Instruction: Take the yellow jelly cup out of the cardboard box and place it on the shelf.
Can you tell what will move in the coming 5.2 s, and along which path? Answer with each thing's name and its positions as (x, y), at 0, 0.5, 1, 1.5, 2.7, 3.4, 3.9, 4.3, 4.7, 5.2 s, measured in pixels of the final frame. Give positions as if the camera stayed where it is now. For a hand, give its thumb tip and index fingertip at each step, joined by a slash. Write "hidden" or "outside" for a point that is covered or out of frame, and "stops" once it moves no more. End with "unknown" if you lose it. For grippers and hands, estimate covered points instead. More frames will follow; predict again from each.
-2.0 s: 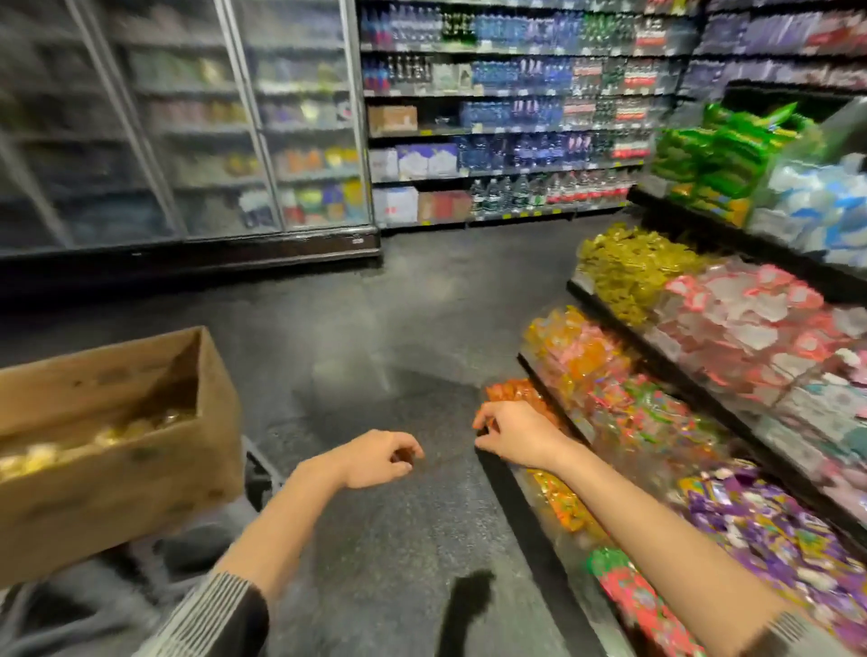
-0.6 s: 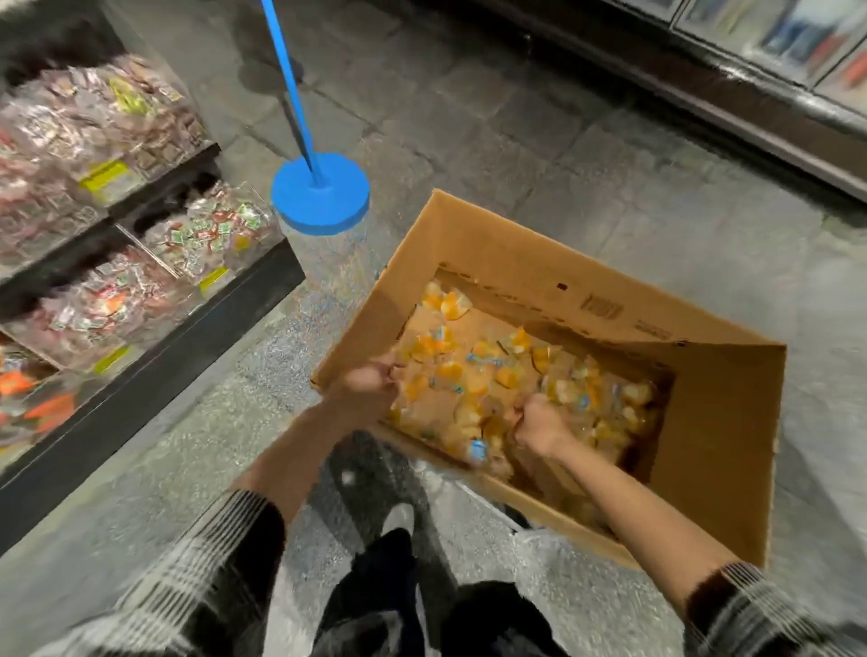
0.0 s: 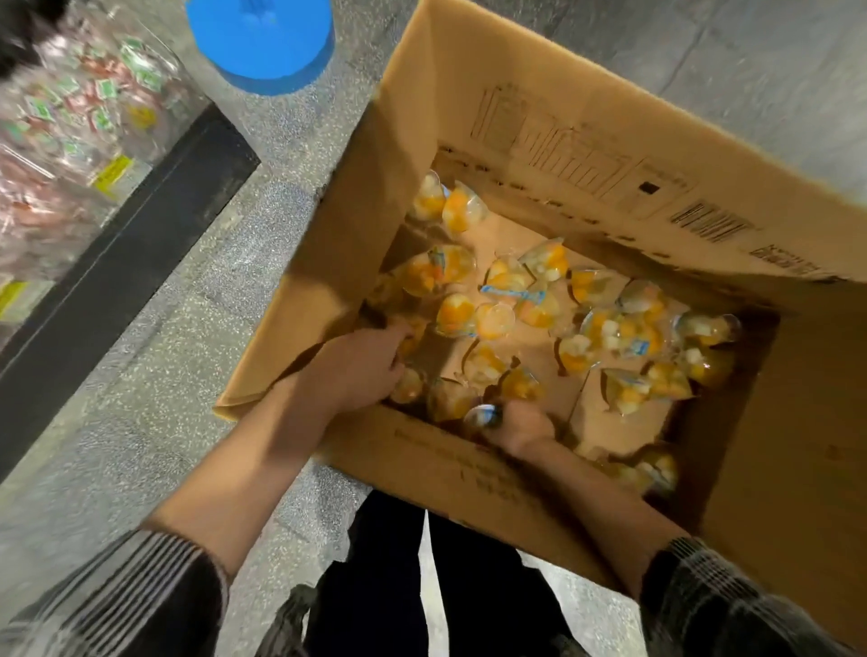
yellow jelly cup: (481, 420) (497, 394) (428, 350) (411, 352) hidden hidden hidden hidden hidden hidden
left hand: (403, 361)/(414, 327) (431, 394)/(443, 335) (431, 384)/(424, 319) (423, 376)/(406, 317) unknown
right hand: (477, 422)/(488, 414) (487, 385)/(509, 387) (489, 352)/(474, 362) (444, 392)/(444, 367) unknown

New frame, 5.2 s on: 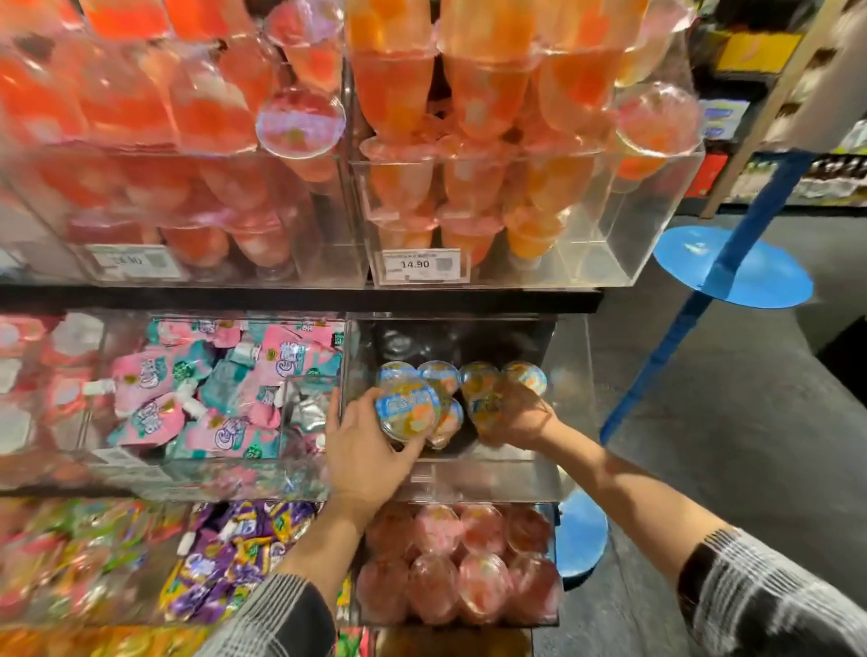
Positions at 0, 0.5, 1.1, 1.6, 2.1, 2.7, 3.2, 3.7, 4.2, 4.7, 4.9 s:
yellow jelly cup: (408, 409) (409, 414) (413, 420) (441, 398) (521, 406) (520, 425) (509, 495) outside hidden hidden hidden
left hand: (428, 425)/(382, 401) (429, 426)/(383, 401) (440, 436)/(394, 399) (437, 438)/(410, 398) (428, 430)/(405, 405) (422, 429)/(398, 416) (396, 436)/(385, 411) outside unknown
right hand: (473, 421)/(478, 418) (472, 436)/(477, 385) (431, 438)/(422, 359) (441, 413)/(449, 366) (519, 428)/(531, 398) (516, 432)/(515, 396) (494, 419)/(486, 404) outside unknown

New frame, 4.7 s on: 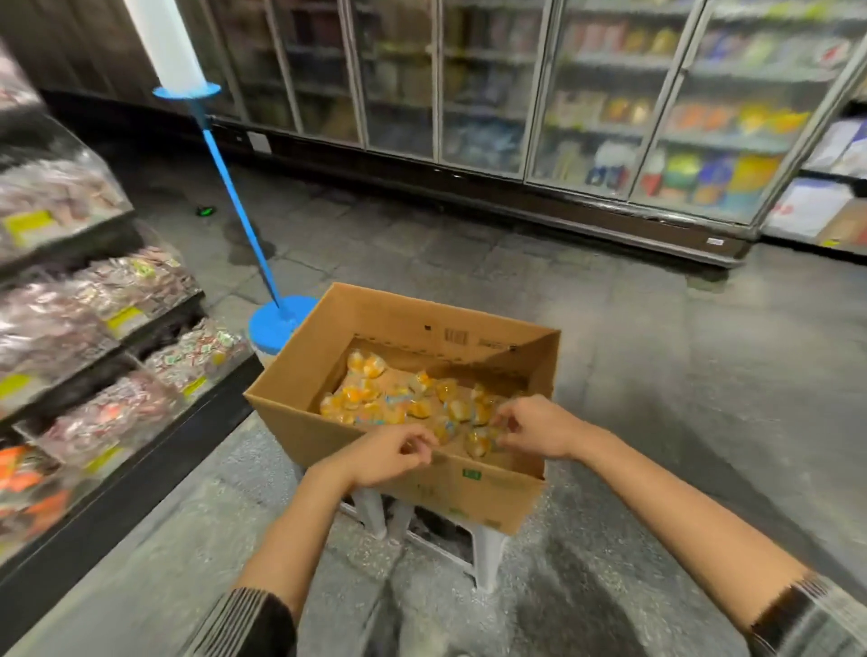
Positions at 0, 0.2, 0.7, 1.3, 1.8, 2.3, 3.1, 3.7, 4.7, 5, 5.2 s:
yellow jelly cup: hidden hidden (384, 387) (403, 421) (381, 370) (359, 372) (374, 345) (585, 210) hidden hidden hidden
yellow jelly cup: hidden hidden (385, 435) (385, 435) (385, 435) (385, 435) (419, 389) (688, 320) hidden hidden hidden
left hand: (430, 455)/(442, 446) (381, 402)/(393, 393) (360, 373)/(365, 358) (369, 387)/(370, 377) (379, 398)/(386, 386) (369, 397)/(357, 375) (393, 384)/(380, 353) (642, 304)/(646, 243) unknown
right hand: (494, 438)/(489, 425) (455, 394)/(450, 389) (435, 421)/(427, 417) (407, 438)/(423, 451) (380, 410)/(402, 391) (381, 430)/(404, 424) (404, 400)/(426, 383) (641, 344)/(710, 308) unknown

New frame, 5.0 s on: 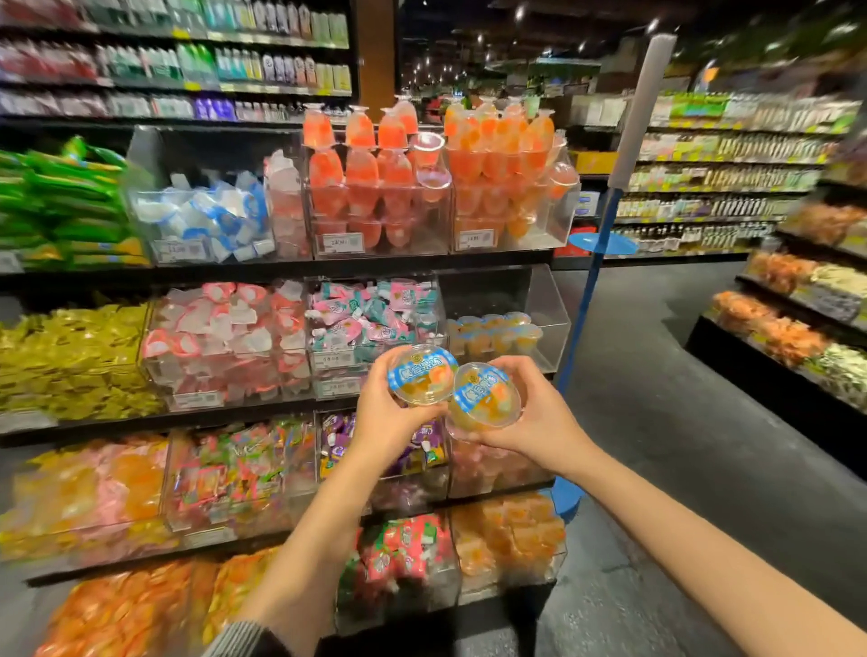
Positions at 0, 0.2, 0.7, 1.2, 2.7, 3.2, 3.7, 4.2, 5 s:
yellow jelly cup: (421, 375) (431, 346) (439, 314) (433, 316) (457, 301) (486, 305) (486, 340) (478, 365) hidden
yellow jelly cup: (485, 397) (487, 364) (505, 307) (462, 329) (456, 364) (456, 364) (456, 364) (456, 364) hidden
left hand: (449, 416)/(417, 356) (452, 380)/(428, 329) (453, 329)/(435, 305) (446, 331)/(425, 309) (465, 320)/(453, 292) (488, 303)/(488, 290) (454, 319)/(462, 305) (453, 320)/(460, 308) (385, 380)/(381, 368)
right hand: (462, 438)/(484, 367) (472, 394)/(487, 335) (502, 300)/(500, 297) (462, 321)/(475, 319) (469, 281)/(470, 312) (483, 302)/(484, 311) (485, 336)/(497, 334) (488, 334)/(470, 352) (407, 338)/(420, 342)

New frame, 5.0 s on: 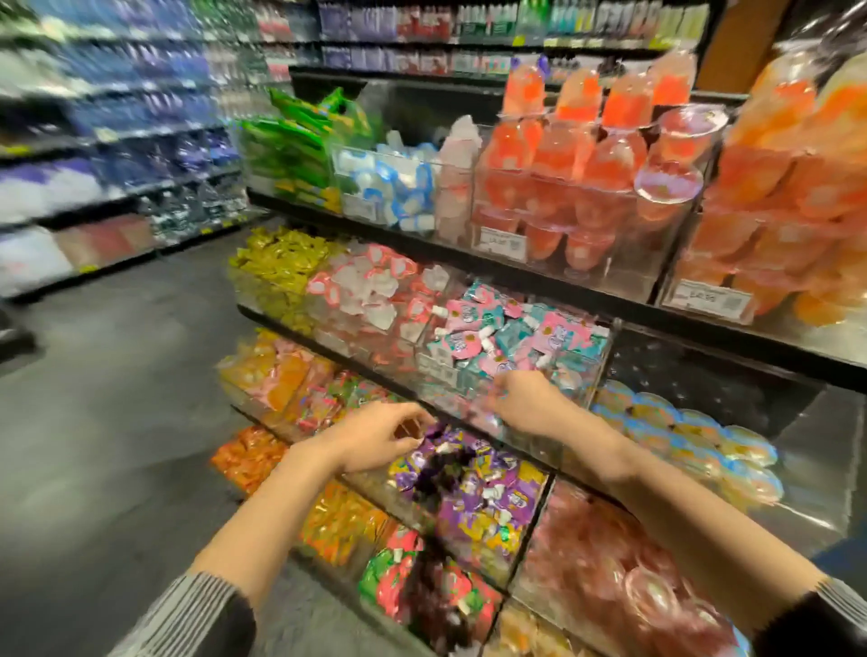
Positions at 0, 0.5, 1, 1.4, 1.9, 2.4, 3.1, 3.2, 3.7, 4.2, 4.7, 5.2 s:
left hand: (417, 440)/(430, 421) outside unknown
right hand: (483, 400)/(501, 413) outside unknown

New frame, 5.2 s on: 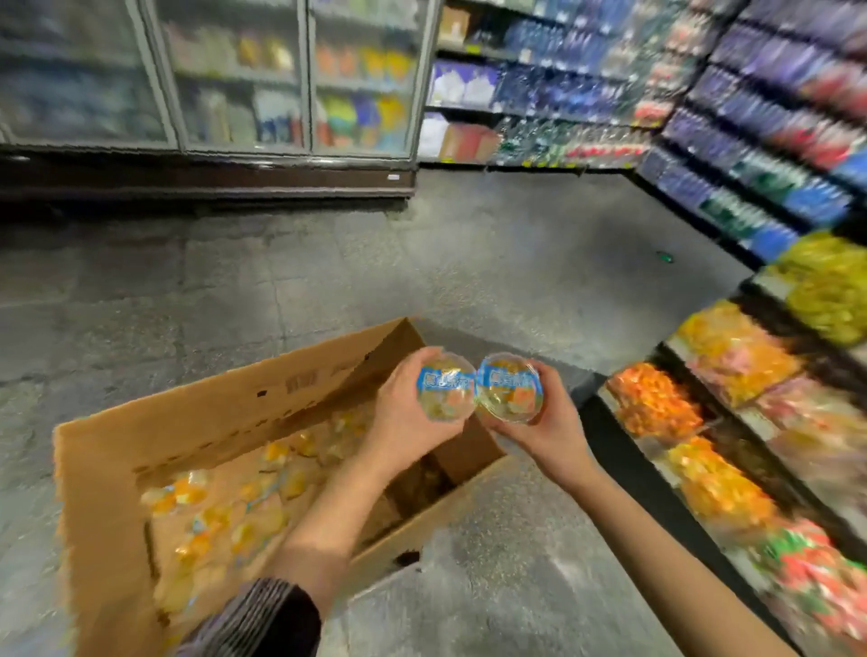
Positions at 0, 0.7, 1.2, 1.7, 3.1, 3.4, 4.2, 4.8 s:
yellow jelly cup: (446, 386) outside outside outside outside outside outside outside
yellow jelly cup: (509, 387) outside outside outside outside outside stops
left hand: (464, 417)/(444, 357) outside outside outside outside outside outside outside
right hand: (479, 421)/(511, 370) outside outside outside outside outside outside outside

